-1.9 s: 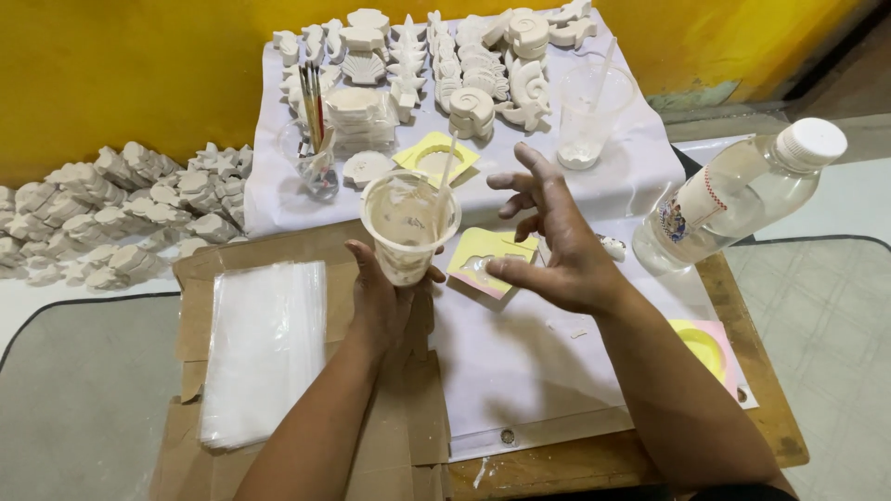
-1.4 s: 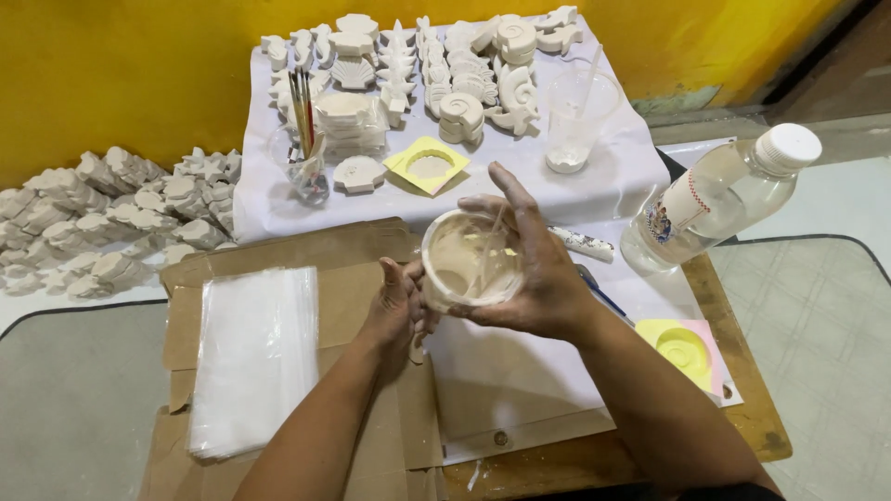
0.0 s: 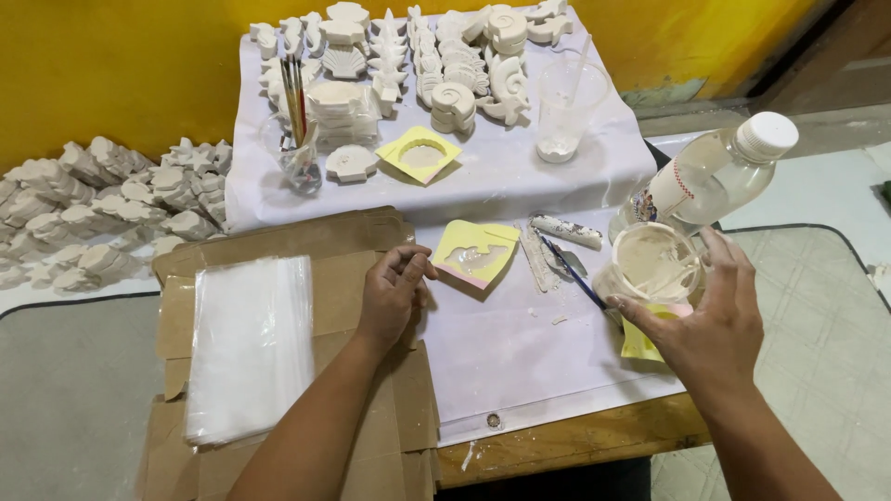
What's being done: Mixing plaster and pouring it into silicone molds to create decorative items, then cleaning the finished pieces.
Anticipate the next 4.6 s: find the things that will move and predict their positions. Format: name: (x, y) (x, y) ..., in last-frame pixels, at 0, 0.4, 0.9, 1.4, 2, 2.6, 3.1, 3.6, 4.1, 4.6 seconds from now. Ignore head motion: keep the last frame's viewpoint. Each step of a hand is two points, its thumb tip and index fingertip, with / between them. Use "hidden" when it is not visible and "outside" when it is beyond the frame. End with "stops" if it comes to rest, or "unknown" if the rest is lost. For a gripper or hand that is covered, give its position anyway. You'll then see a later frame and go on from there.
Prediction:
clear plastic cup with stirrer: (567, 111) (567, 111) (554, 117) (547, 136) (601, 182) (597, 188) (588, 200) (599, 207) stops
right hand: (617, 301)/(709, 229) (583, 315)/(620, 268) (578, 136)/(576, 112) (589, 150)/(584, 145) (608, 208)/(610, 212) (608, 212)/(620, 223) (604, 239)/(614, 196) (514, 275)/(513, 269) (510, 244)/(506, 250) (520, 232)/(513, 239)

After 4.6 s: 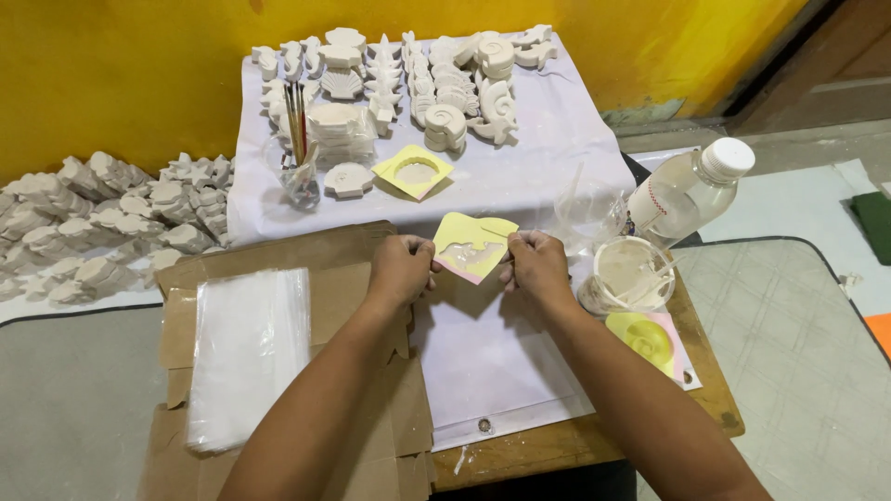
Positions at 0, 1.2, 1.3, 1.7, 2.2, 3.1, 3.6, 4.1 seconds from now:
yellow and pink silicone mold with dolphin-shaped cavity: (473, 246) (491, 158) (492, 157) (496, 155) (496, 155) (495, 156) (489, 160) (489, 160)
left hand: (427, 247)/(435, 254) (448, 154)/(447, 167) (453, 153)/(446, 162) (457, 149)/(447, 153) (458, 146)/(450, 146) (456, 149)/(446, 148) (450, 134)/(437, 136) (429, 194)/(428, 188)
right hand: (516, 234)/(509, 241) (531, 152)/(526, 157) (529, 153)/(525, 158) (525, 153)/(522, 164) (532, 155)/(524, 165) (526, 169)/(531, 177) (521, 173)/(528, 171) (484, 233)/(482, 219)

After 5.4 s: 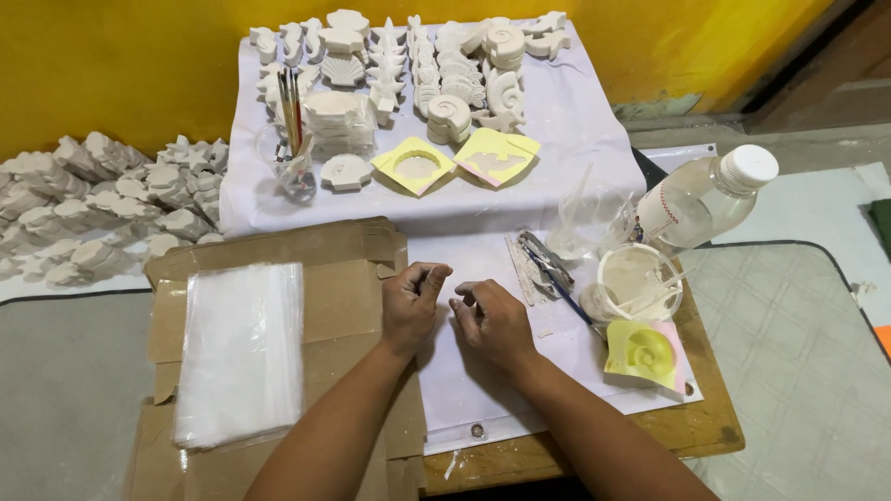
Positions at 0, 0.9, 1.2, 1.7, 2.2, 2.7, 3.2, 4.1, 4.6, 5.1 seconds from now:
round plaster spiral shell: (448, 110) (448, 110) (448, 110) (448, 110) (448, 110) (449, 87) (438, 181) (408, 256) stops
left hand: (444, 264)/(452, 277) (436, 272)/(443, 301) (434, 265)/(445, 286) (429, 258)/(441, 282) (415, 251)/(433, 276) (414, 251)/(432, 275) (381, 252)/(411, 237) (409, 248)/(416, 253) stops
right hand: (453, 302)/(458, 292) (554, 375)/(552, 363) (574, 371)/(572, 360) (455, 277)/(458, 263) (456, 119)/(471, 90) (428, 101)/(457, 77) (458, 165)/(425, 181) (527, 287)/(531, 273) (531, 277)/(542, 267) (540, 277)/(545, 272)

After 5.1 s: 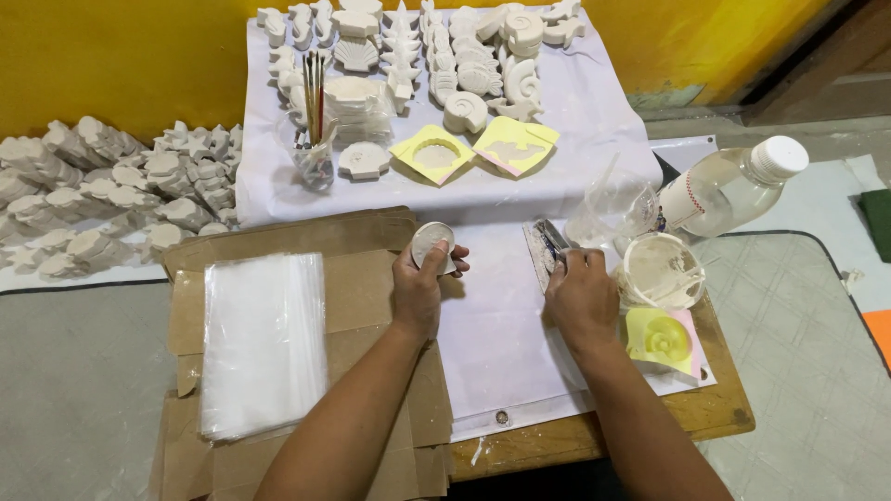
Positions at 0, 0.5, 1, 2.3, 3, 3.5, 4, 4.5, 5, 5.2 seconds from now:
small folded gray sandpaper: hidden hidden hidden (548, 255) (543, 259) (536, 265) (486, 236) (499, 238) (519, 233) (502, 241)
left hand: (441, 240)/(449, 244) (443, 240)/(450, 245) (444, 237)/(451, 243) (449, 239)/(454, 244) (449, 242)/(456, 245) (410, 240)/(442, 235) (403, 230)/(448, 228) (424, 238)/(448, 231) (446, 241)/(450, 233) (451, 242)/(452, 235)
right hand: (562, 265)/(566, 260) (547, 274)/(559, 263) (548, 267)/(560, 252) (549, 254)/(567, 238) (541, 262)/(545, 254) (532, 272)/(527, 255) (488, 254)/(481, 231) (498, 248)/(491, 231) (520, 215)/(508, 236) (497, 233)/(492, 243)

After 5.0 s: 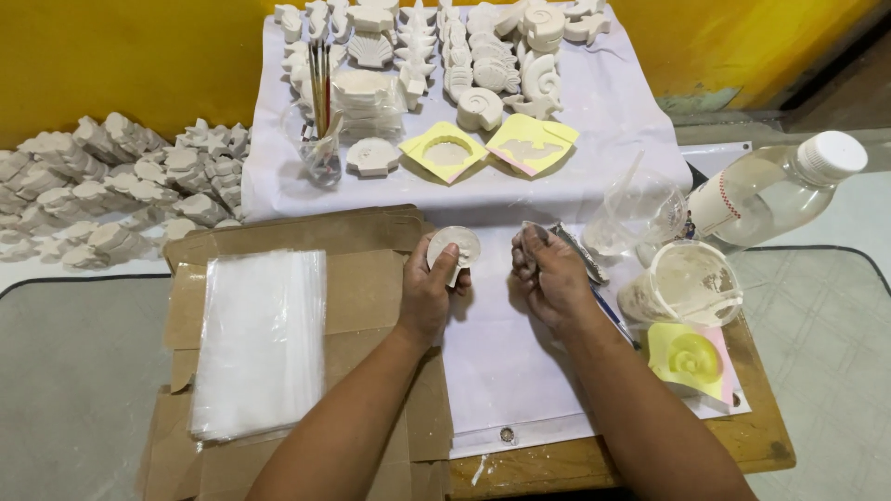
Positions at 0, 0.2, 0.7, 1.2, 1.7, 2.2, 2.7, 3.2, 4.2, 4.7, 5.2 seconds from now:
round plaster spiral shell: (454, 253) (456, 252) (469, 258) (471, 261) (464, 257) (468, 265) (471, 266) (466, 259) (468, 277) (477, 251) (480, 264)
small folded gray sandpaper: (532, 239) (513, 248) (502, 256) (504, 253) (495, 264) (501, 255) (504, 262) (498, 264) (498, 272) (504, 263) (501, 272)
left hand: (453, 245)/(459, 237) (459, 247)/(461, 239) (468, 253)/(475, 255) (475, 260)/(480, 264) (465, 249)/(472, 259) (473, 253)/(477, 262) (474, 256)/(475, 277) (467, 253)/(469, 282) (476, 268)/(467, 293) (475, 264)/(467, 231) (467, 260)/(477, 241)
right hand: (534, 221)/(520, 242) (508, 239)/(503, 249) (486, 246)/(480, 251) (488, 247)/(484, 237) (475, 267)/(478, 244) (480, 254)/(483, 233) (485, 262)/(486, 261) (481, 263)/(483, 263) (480, 276)/(478, 277) (482, 261)/(485, 262) (486, 275)/(484, 271)

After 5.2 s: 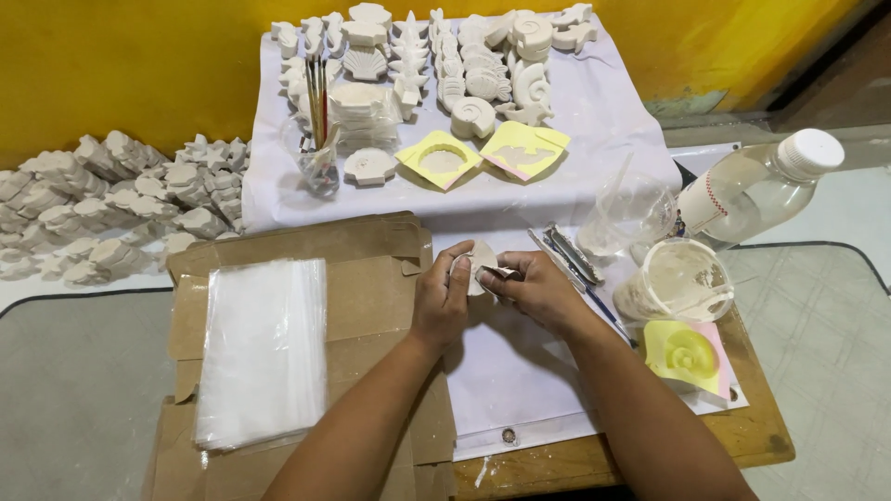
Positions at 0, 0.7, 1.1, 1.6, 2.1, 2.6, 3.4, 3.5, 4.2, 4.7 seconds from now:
small folded gray sandpaper: (497, 274) (509, 256) (501, 261) (490, 272) (487, 270) (490, 279) (498, 268) (499, 270) (503, 267) (507, 264)
left hand: (464, 263)/(473, 244) (478, 262)/(478, 252) (460, 255)/(466, 252) (462, 253)/(465, 241) (460, 248)/(466, 242) (462, 256)/(470, 267) (463, 258)/(471, 267) (463, 257)/(473, 268) stops
right hand: (482, 277)/(481, 274) (499, 243)/(497, 260) (484, 262)/(485, 257) (474, 281)/(471, 265) (470, 271)/(474, 282) (478, 287)/(475, 271) (477, 278)/(477, 250) (477, 276)/(478, 248) (483, 269)/(485, 237) (486, 264)/(497, 228)

